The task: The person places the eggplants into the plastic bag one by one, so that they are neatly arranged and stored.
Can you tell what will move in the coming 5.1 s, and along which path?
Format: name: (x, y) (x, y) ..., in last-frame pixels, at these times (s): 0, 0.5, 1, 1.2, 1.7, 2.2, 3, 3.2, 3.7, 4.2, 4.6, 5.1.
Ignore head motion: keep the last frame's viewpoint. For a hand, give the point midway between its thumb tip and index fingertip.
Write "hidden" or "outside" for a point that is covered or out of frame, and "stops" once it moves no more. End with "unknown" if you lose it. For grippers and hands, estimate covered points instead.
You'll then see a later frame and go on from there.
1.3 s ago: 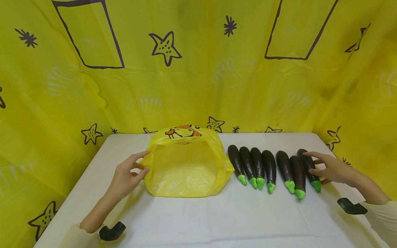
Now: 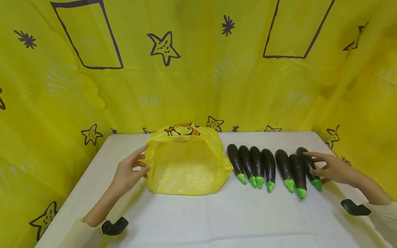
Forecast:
dark purple eggplant with green stem: (309, 167) (311, 163) (300, 156) (297, 155) (288, 153) (274, 155) (249, 160) (243, 161) (226, 164) (208, 168) (195, 169) (186, 164)
right hand: (311, 165) (311, 160) (302, 154) (299, 154) (290, 153) (277, 155) (251, 158) (245, 159) (228, 163) (210, 166) (196, 168) (187, 162)

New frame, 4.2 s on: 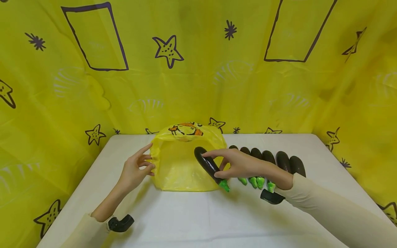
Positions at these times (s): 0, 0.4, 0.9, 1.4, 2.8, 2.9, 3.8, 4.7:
dark purple eggplant with green stem: (210, 167) (197, 169) (188, 164) (180, 158) (175, 158) stops
right hand: (211, 166) (198, 168) (189, 163) (180, 157) (174, 156) (174, 156) (177, 155) (182, 163)

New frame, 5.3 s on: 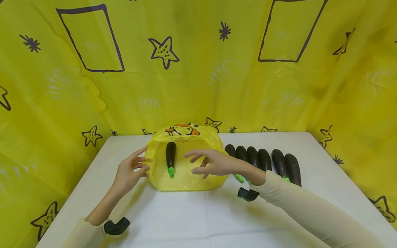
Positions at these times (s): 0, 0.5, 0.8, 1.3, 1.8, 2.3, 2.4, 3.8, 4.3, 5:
right hand: (191, 166) (216, 156) (234, 151) (256, 148) (273, 150) (287, 158) (289, 161) unknown

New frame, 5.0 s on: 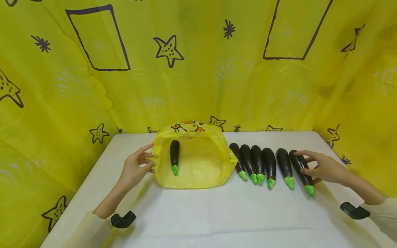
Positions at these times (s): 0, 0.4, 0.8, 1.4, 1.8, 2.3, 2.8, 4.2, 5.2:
dark purple eggplant with green stem: (301, 171) (300, 167) (300, 165) (295, 162) (286, 161) (276, 161) (261, 161) (210, 165) (191, 161)
right hand: (301, 164) (298, 160) (299, 159) (293, 156) (285, 155) (275, 153) (261, 154) (210, 159) (190, 155)

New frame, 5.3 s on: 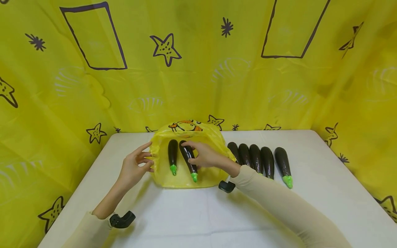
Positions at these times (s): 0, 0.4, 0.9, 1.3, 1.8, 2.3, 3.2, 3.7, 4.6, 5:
right hand: (187, 154) (185, 151) (185, 149) (185, 150) (184, 150) (184, 150) (185, 149) (185, 150) (186, 163) (190, 167)

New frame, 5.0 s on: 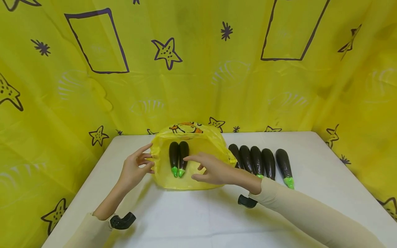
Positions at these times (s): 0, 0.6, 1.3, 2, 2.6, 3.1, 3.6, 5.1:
right hand: (191, 169) (201, 170) (237, 155) (276, 152) (287, 156) (287, 161) stops

